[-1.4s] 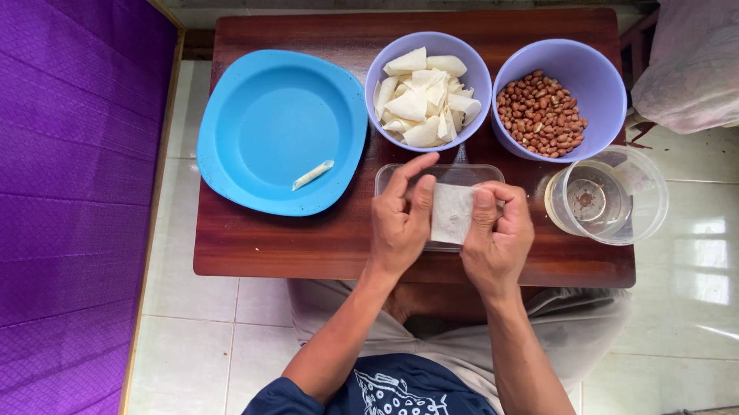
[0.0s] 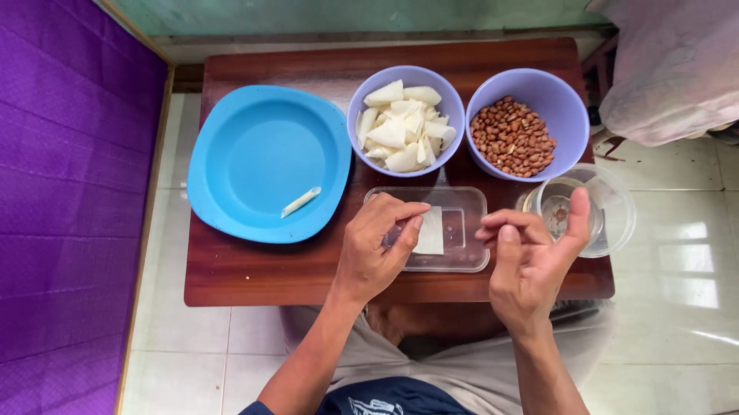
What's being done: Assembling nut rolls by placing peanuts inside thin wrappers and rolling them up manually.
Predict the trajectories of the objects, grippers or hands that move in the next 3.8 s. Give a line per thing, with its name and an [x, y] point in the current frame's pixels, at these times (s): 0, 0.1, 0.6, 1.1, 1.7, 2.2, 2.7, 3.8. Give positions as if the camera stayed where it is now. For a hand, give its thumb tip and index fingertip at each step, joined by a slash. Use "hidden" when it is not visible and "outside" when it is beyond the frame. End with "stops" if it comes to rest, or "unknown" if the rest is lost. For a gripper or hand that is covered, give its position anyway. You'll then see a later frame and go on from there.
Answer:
left hand: [420, 215]/[430, 207] [433, 215]/[442, 204] [473, 140]/[476, 134] [475, 150]/[477, 134] stops
right hand: [512, 225]/[578, 187] [511, 229]/[565, 189] [486, 165]/[485, 121] [525, 142]/[522, 133] [506, 130]/[505, 121] [530, 128]/[528, 125] [529, 123]/[521, 128] [495, 131]/[494, 131]

